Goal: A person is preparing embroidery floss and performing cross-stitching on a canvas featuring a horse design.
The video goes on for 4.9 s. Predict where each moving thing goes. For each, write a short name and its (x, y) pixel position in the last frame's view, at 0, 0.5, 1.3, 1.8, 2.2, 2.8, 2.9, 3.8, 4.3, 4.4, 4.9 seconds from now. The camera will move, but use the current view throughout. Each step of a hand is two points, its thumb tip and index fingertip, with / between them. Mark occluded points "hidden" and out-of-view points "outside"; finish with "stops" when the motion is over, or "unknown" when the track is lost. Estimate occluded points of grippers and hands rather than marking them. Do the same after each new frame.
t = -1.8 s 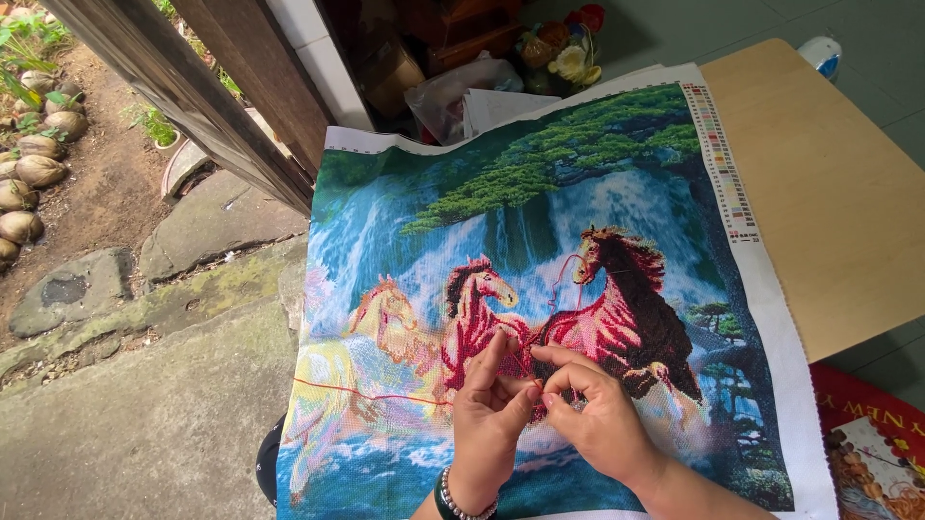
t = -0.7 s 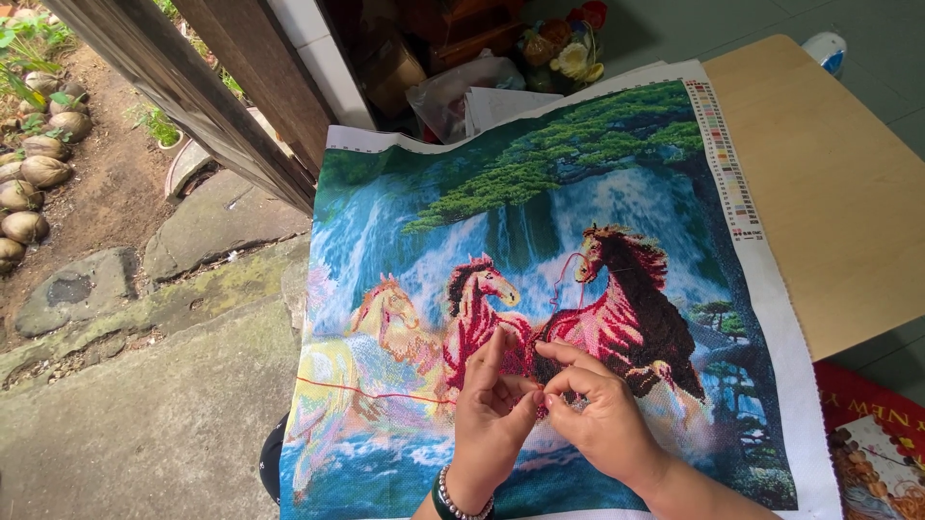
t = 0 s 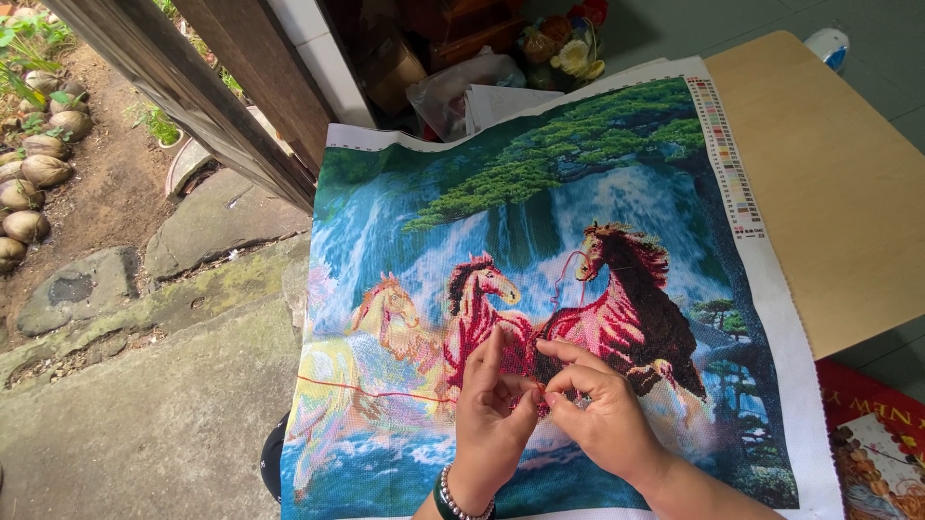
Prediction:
left hand: (538, 401)/(499, 325) (540, 402)/(503, 328) (545, 401)/(501, 324) (541, 400)/(499, 326) (543, 398)/(495, 324) (482, 380)/(469, 348) (492, 392)/(503, 381) (537, 397)/(532, 357) (538, 398)/(522, 346) (536, 397)/(521, 346) (534, 393)/(507, 338)
right hand: (550, 406)/(545, 406) (557, 399)/(552, 402) (548, 409)/(546, 411) (550, 407)/(546, 412) (558, 396)/(551, 397) (567, 393)/(560, 393) (563, 396)/(558, 397) (553, 410)/(555, 412) (548, 405)/(544, 405) (548, 405)/(545, 405) (538, 410)/(526, 373)

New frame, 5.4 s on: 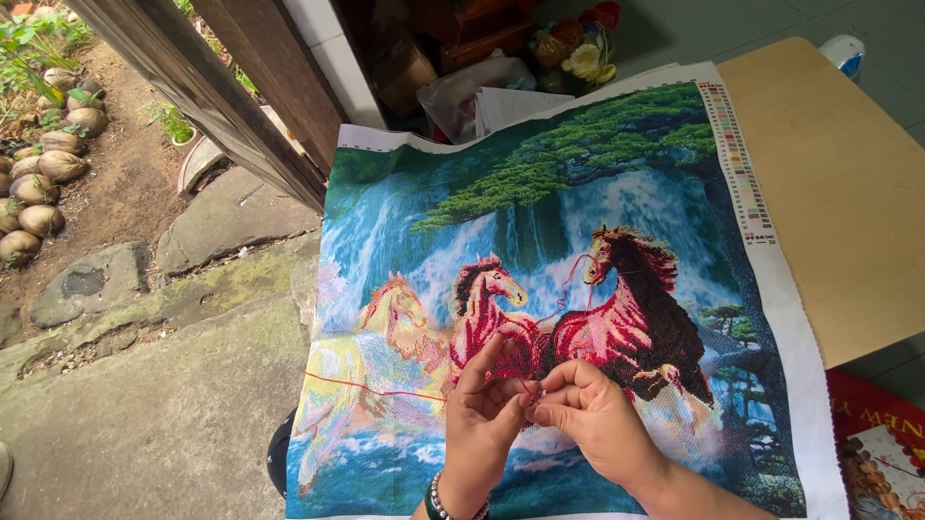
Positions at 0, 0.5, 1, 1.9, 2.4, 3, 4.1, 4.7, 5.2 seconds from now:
red embroidery floss: (533, 393) (542, 404) (547, 415) (543, 412) (541, 410) (544, 408) (546, 413) (540, 409) (531, 398)
left hand: (530, 402)/(499, 338) (544, 415)/(515, 341) (560, 432)/(541, 352) (544, 412)/(535, 355) (541, 411)/(529, 351) (543, 409)/(527, 351) (546, 418)/(530, 351) (543, 415)/(523, 348) (526, 402)/(499, 340)
right hand: (539, 413)/(542, 390) (553, 402)/(541, 399) (551, 412)/(543, 415) (552, 416)/(556, 421) (549, 417)/(553, 423) (552, 414)/(554, 422) (555, 417)/(556, 421) (558, 402)/(553, 402) (560, 402)/(546, 390)

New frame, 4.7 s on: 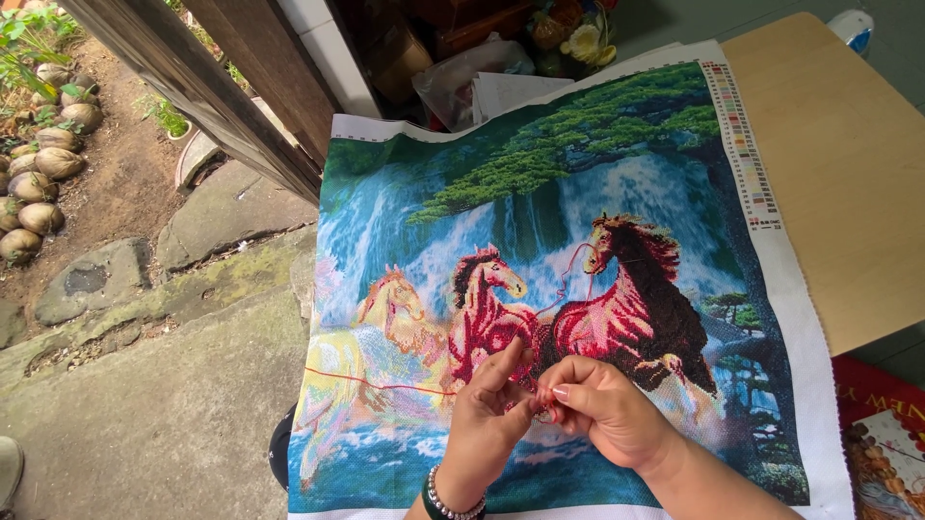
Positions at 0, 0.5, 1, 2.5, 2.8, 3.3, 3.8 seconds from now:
red embroidery floss: (539, 400) (530, 390) (529, 403) (553, 448) (564, 418) (536, 416) (542, 423)
left hand: (542, 407)/(521, 340) (525, 394)/(497, 332) (512, 374)/(488, 321) (478, 467)/(464, 475) (538, 411)/(554, 377) (486, 307)/(473, 285) (463, 397)/(434, 385)
right hand: (558, 393)/(553, 393) (560, 393)/(546, 381) (556, 420)/(547, 421) (606, 443)/(594, 443) (606, 425)/(571, 396) (610, 388)/(543, 335) (687, 446)/(627, 443)

